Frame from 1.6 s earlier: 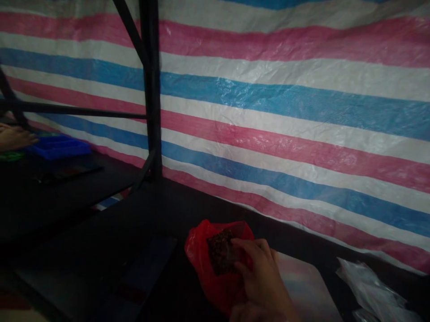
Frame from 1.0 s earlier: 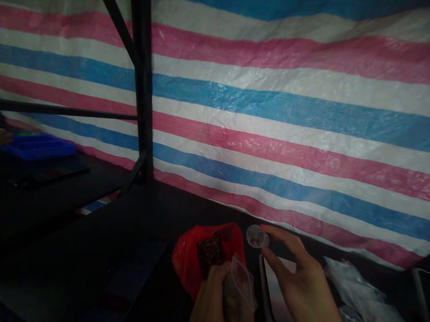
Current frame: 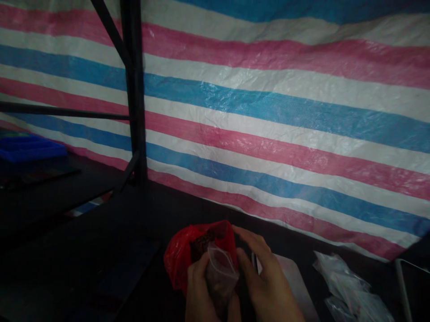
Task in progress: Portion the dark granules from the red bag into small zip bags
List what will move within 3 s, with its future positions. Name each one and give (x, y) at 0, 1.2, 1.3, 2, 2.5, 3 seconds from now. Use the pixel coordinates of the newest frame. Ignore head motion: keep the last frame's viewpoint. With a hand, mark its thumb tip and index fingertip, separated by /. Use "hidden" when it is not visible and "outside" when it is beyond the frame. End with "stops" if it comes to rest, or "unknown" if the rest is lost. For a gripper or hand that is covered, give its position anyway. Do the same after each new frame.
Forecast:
small clear zip bag: (220, 279) (280, 288) (280, 288) (280, 288) (269, 294) (267, 289)
right hand: (236, 250)/(227, 230) (360, 262)/(346, 257) (357, 259)/(343, 255) (295, 266)/(291, 272) (277, 272)/(275, 266) (267, 263)/(268, 257)

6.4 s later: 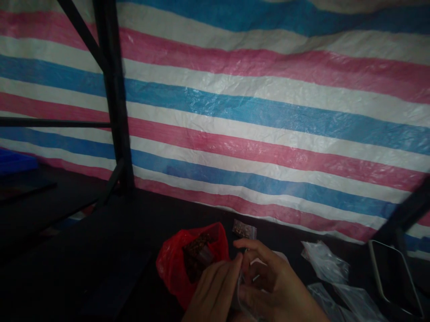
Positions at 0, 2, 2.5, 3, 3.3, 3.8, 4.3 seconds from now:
small clear plastic scoop cup: (205, 257) hidden hidden hidden hidden (212, 250) (205, 264)
small clear zip bag: (243, 300) hidden hidden (181, 285) (183, 280) (184, 268) (194, 270)
red plastic bag of dark granules: (193, 262) (197, 263) (201, 265) (203, 267) (205, 267) (208, 270) (208, 270)
right hand: (235, 288)/(231, 248) (239, 285)/(216, 275) (233, 283)/(216, 275) (229, 268)/(215, 261) (220, 267)/(206, 262) (220, 260)/(211, 244) (216, 275)/(191, 258)

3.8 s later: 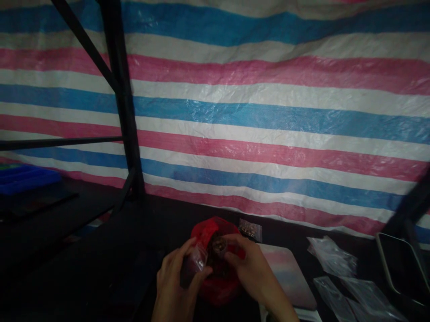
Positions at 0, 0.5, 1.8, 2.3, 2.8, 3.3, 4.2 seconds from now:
small clear plastic scoop cup: (220, 246) (214, 257) (210, 263) (226, 251) hidden hidden (212, 243)
small clear zip bag: (195, 263) (204, 265) (206, 272) (185, 274) (197, 257) (190, 251) (200, 257)
red plastic bag of dark granules: (215, 258) (215, 258) (215, 258) (215, 258) (210, 248) stops
left hand: (203, 261)/(192, 243) (202, 267)/(205, 245) (215, 269)/(213, 246) (198, 261)/(192, 252) (207, 245)/(207, 249) (200, 240)/(199, 244) (206, 251)/(203, 244)
right hand: (227, 255)/(218, 241) (224, 267)/(201, 252) (228, 278)/(191, 256) (234, 252)/(219, 244) (234, 246)/(223, 238) (230, 252)/(215, 243) (224, 250)/(205, 237)

